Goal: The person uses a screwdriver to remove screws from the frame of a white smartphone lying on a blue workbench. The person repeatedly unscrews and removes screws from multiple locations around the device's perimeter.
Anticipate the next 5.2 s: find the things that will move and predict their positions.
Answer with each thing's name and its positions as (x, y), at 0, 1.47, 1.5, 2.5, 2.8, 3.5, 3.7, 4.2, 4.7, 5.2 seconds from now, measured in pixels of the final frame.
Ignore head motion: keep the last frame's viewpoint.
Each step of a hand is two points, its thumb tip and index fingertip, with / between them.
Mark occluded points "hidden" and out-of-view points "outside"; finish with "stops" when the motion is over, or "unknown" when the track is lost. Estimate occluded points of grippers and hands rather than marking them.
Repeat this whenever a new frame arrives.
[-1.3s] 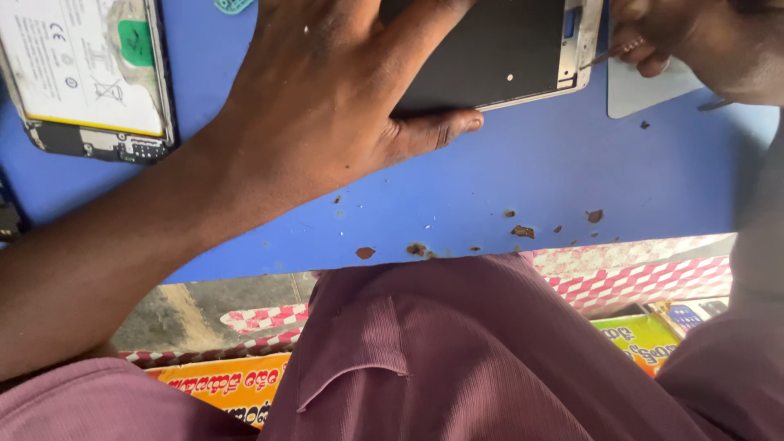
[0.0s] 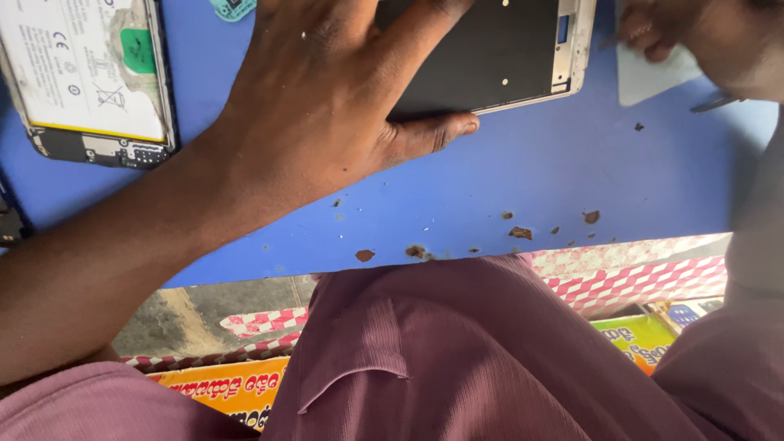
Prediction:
white smartphone frame: (456, 49) (457, 58) (460, 55) (457, 44) (439, 64) (504, 161) (513, 174) (432, 52) (389, 193) (364, 115)
copper-colored precision screwdriver: (643, 29) (640, 8) (642, 7) (640, 8) outside outside outside outside (614, 54) (564, 102)
left hand: (451, 131)/outside (449, 134)/outside (449, 134)/(454, 0) (445, 128)/outside (443, 127)/outside (489, 213)/(511, 215) (483, 207)/(516, 206) (416, 77)/outside (445, 236)/(446, 83) (391, 169)/(422, 62)
right hand: (631, 19)/(633, 38) (622, 25)/(624, 35) (622, 24)/(624, 34) (627, 23)/(633, 26) (651, 12)/(656, 14) outside outside outside (609, 60)/(598, 17) (569, 120)/(512, 114)

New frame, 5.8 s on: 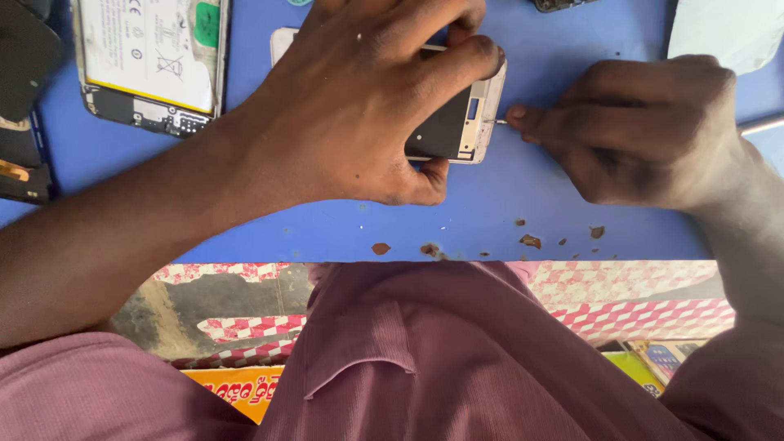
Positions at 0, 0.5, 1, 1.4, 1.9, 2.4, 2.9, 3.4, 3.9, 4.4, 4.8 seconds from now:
copper-colored precision screwdriver: (570, 130) (573, 135) (571, 127) (571, 127) (580, 128) (577, 130) (586, 128) (577, 133) (578, 129) (575, 144) (568, 140)
left hand: (427, 163)/(468, 77) (436, 163)/(468, 73) (431, 158)/(471, 74) (431, 155)/(474, 66) (432, 164)/(471, 76) (432, 163)/(475, 68) (430, 158)/(474, 70) (435, 157)/(479, 63) (435, 159)/(475, 66) (430, 162)/(467, 77) (429, 162)/(467, 73)
right hand: (558, 126)/(534, 128) (558, 123)/(530, 121) (566, 119)/(537, 126) (568, 116)/(533, 122) (558, 121)/(536, 130) (557, 120)/(541, 130) (561, 122)/(538, 128) (555, 122)/(541, 126) (548, 133)/(541, 137) (556, 143)/(531, 149) (544, 136)/(539, 139)

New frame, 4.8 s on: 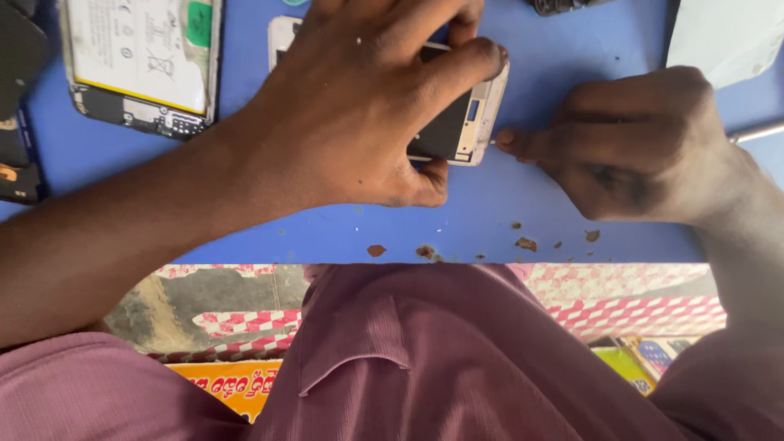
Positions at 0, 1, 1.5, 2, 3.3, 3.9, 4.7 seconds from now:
copper-colored precision screwdriver: (567, 148) (572, 145) (565, 148) (579, 141) (573, 139) (577, 123) (564, 131)
left hand: (427, 167)/(467, 79) (427, 164)/(469, 74) (426, 157)/(466, 67) (424, 156)/(466, 69) (432, 162)/(475, 67) (428, 154)/(468, 54) (432, 151)/(468, 44)
right hand: (543, 143)/(538, 146) (546, 138)/(539, 145) (543, 144)/(523, 147) (552, 131)/(544, 143) (550, 123)/(531, 136) (550, 113)/(528, 111) (562, 126)/(526, 109)

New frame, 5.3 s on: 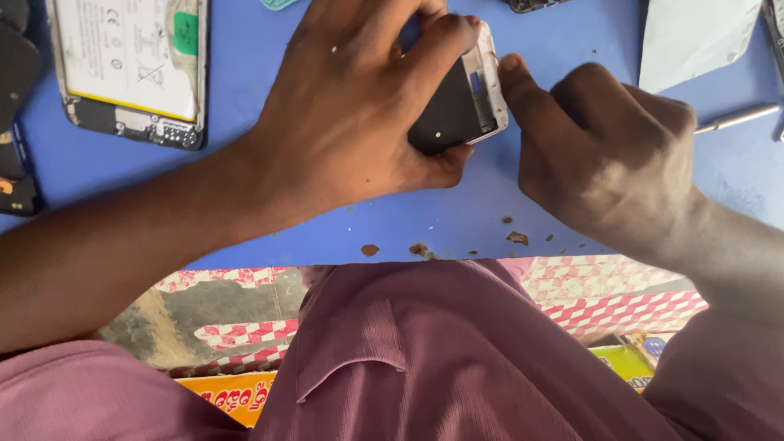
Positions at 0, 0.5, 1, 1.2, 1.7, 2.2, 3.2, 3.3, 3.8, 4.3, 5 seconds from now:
copper-colored precision screwdriver: (544, 114) (550, 118) (550, 98) (553, 118) (548, 101) (551, 85) (560, 95) (573, 85) (567, 70) (566, 79) (565, 90)
left hand: (440, 150)/(447, 47) (449, 150)/(451, 48) (447, 152)/(453, 53) (442, 152)/(445, 55) (445, 151)/(450, 57) (444, 154)/(450, 52) (443, 149)/(446, 56) (439, 148)/(449, 54) (436, 153)/(444, 58) (434, 156)/(446, 56) (444, 158)/(449, 65)
right hand: (543, 113)/(512, 74) (545, 102)/(511, 83) (541, 82)/(508, 74) (536, 94)/(511, 85) (537, 83)/(511, 70) (532, 67)/(511, 65) (545, 87)/(521, 82) (543, 72)/(520, 66) (544, 63)/(527, 58) (538, 68)/(520, 55) (547, 76)/(524, 72)

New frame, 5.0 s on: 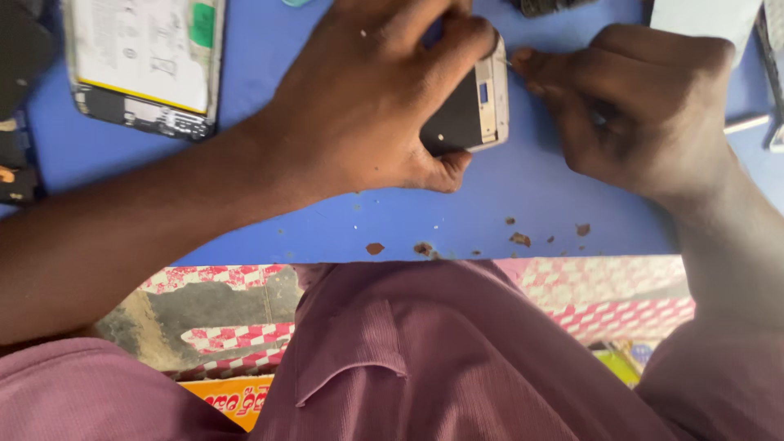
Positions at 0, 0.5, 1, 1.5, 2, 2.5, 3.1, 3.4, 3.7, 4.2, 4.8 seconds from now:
white smartphone frame: (405, 104) (417, 165) (477, 111) (489, 120) (483, 114) (483, 110) (483, 118) (486, 109) (490, 112) (485, 107) (492, 118)
copper-colored precision screwdriver: (576, 86) (591, 60) (595, 55) (493, 86) (486, 102) (486, 87) (492, 90) (489, 85) (489, 87) (488, 89) (500, 85)
left hand: (452, 152)/(464, 56) (460, 130)/(422, 37) (400, 159)/(431, 16) (407, 159)/(417, 44) (411, 158)/(401, 50) (410, 153)/(413, 33) (415, 160)/(413, 52) (414, 153)/(409, 51) (420, 159)/(415, 52) (416, 157)/(409, 49) (420, 164)/(422, 51)
right hand: (558, 72)/(536, 66) (574, 46)/(569, 31) (575, 59)/(575, 35) (495, 77)/(460, 57) (485, 93)/(443, 78) (471, 73)/(437, 66) (478, 96)/(442, 86) (476, 101)/(437, 87) (478, 103)/(445, 108) (482, 85)/(447, 78) (480, 65)/(450, 64)

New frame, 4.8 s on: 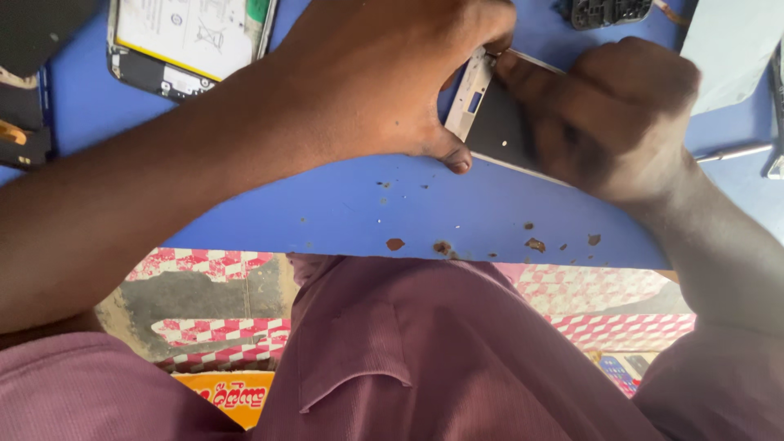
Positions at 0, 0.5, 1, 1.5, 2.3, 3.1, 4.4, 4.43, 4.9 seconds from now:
left hand: (460, 166)/(479, 56) (458, 161)/(483, 36) (456, 162)/(476, 44) (459, 164)/(479, 48) (460, 164)/(484, 46) (456, 156)/(474, 40) (458, 162)/(478, 47) (458, 163)/(478, 47) (457, 159)/(482, 35)

